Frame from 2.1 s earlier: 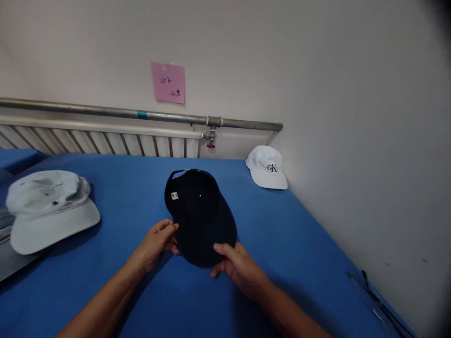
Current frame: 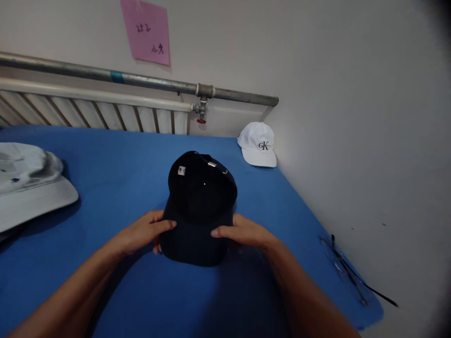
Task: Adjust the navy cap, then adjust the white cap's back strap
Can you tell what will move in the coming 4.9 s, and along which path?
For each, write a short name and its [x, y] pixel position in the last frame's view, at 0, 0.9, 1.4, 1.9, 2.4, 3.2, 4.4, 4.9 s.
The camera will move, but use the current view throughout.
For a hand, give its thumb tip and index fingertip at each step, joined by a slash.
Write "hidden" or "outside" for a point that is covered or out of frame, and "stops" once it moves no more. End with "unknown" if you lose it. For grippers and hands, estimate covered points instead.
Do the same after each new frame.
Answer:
navy baseball cap: [199, 208] [192, 190] [190, 182] [192, 180] [192, 180] [188, 188] [189, 193] [182, 185]
left hand: [181, 222]/[174, 232] [179, 222]/[177, 231] [186, 220]/[180, 219] [181, 214]/[180, 221] [180, 214]/[178, 220] [166, 198]/[164, 202] [172, 200]/[167, 207] [172, 201]/[164, 210]
right hand: [211, 233]/[217, 238] [216, 227]/[222, 233] [209, 221]/[213, 228] [211, 215]/[218, 232] [212, 217]/[218, 232] [208, 219]/[215, 230] [200, 230]/[204, 241] [207, 222]/[204, 226]

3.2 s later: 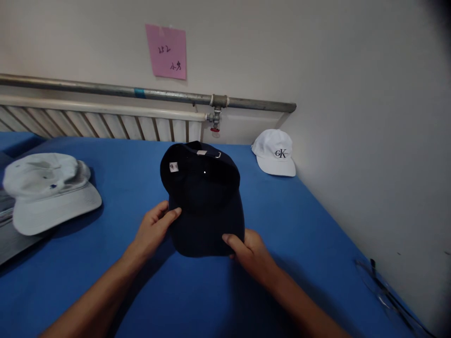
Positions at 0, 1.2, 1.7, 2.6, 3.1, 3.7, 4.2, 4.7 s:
navy baseball cap: [204, 199] [204, 204] [197, 195] [206, 205] [195, 207] [189, 205] [200, 234] [210, 233]
left hand: [182, 208]/[179, 212] [187, 211]/[182, 217] [187, 211]/[179, 220] [186, 232]/[198, 208] [193, 229]/[198, 212] [175, 219]/[172, 210] [170, 231]/[169, 221] [169, 209]/[174, 204]
right hand: [224, 233]/[232, 245] [215, 243]/[219, 256] [223, 235]/[220, 239] [227, 230]/[222, 231] [244, 234]/[225, 212] [236, 232]/[223, 211] [248, 207]/[237, 214] [244, 211]/[243, 207]

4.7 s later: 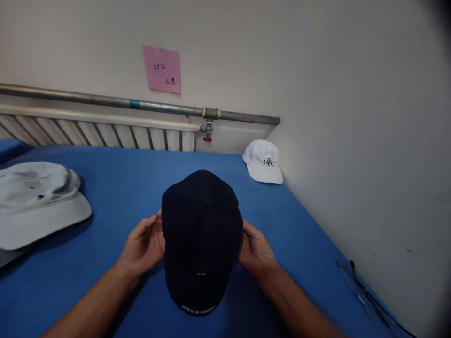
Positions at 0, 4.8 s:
navy baseball cap: [201, 240] [230, 157]
left hand: [161, 218]/[166, 212] [153, 204]/[155, 204]
right hand: [233, 218]/[232, 214] [244, 190]/[251, 189]

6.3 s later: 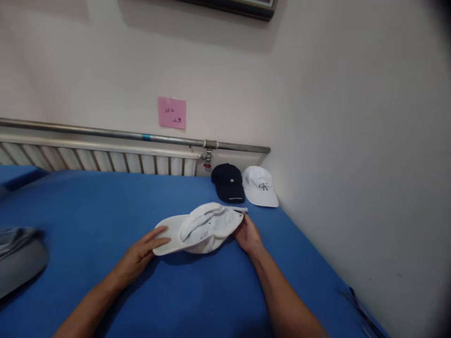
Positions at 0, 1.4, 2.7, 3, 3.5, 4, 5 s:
white cap with brass strap buckle: [201, 230] [199, 235] [181, 274] [191, 272] [195, 274] [193, 277] [192, 277]
left hand: [161, 247]/[167, 238] [156, 242]/[149, 225] [150, 263]/[154, 267] [170, 275]/[171, 281] [185, 275]/[188, 284] [186, 283]/[189, 292] [185, 284]/[187, 288]
right hand: [240, 210]/[236, 213] [238, 236]/[240, 233] [207, 291]/[209, 303] [216, 254]/[220, 266] [220, 272]/[218, 256] [223, 262]/[220, 259] [204, 276]/[201, 274]

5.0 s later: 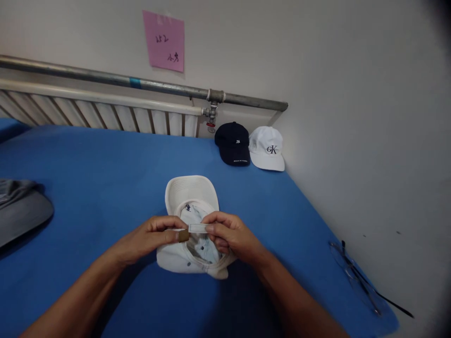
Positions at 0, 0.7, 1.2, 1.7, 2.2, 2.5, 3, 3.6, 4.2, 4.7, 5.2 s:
left hand: [186, 234]/[189, 237] [181, 234]/[186, 237] [183, 235]/[187, 239] [185, 235]/[186, 240] [187, 232]/[187, 228] [187, 229]/[180, 229] [187, 250]/[183, 236] [189, 240]/[186, 226] [191, 239]/[200, 227] stops
right hand: [206, 227]/[203, 226] [204, 235]/[201, 234] [202, 237]/[199, 235] [197, 238]/[196, 237] [194, 239]/[195, 240] [192, 238]/[195, 238] [192, 241]/[194, 241] [197, 238]/[197, 238] [200, 239]/[199, 238] [202, 236]/[200, 233] [200, 237]/[197, 235]

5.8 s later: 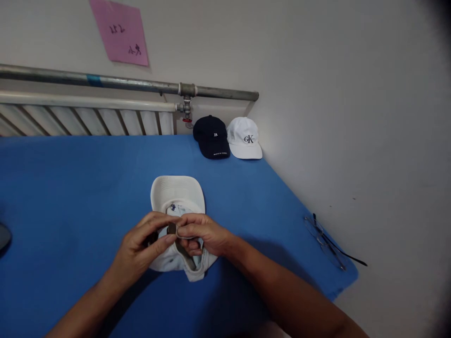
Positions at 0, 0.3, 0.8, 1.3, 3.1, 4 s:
white cap with brass strap buckle: [179, 228] [179, 228] [179, 229] [179, 229] [173, 237] [175, 230]
left hand: [171, 234]/[178, 220] [171, 235]/[175, 225] [172, 232]/[176, 226] [173, 237]/[176, 226] [146, 293]/[169, 257] [156, 249]/[160, 252]
right hand: [178, 232]/[180, 230] [178, 233]/[179, 233] [181, 231]/[180, 223] [186, 235]/[183, 220] [202, 271]/[188, 255] [195, 241]/[192, 230]

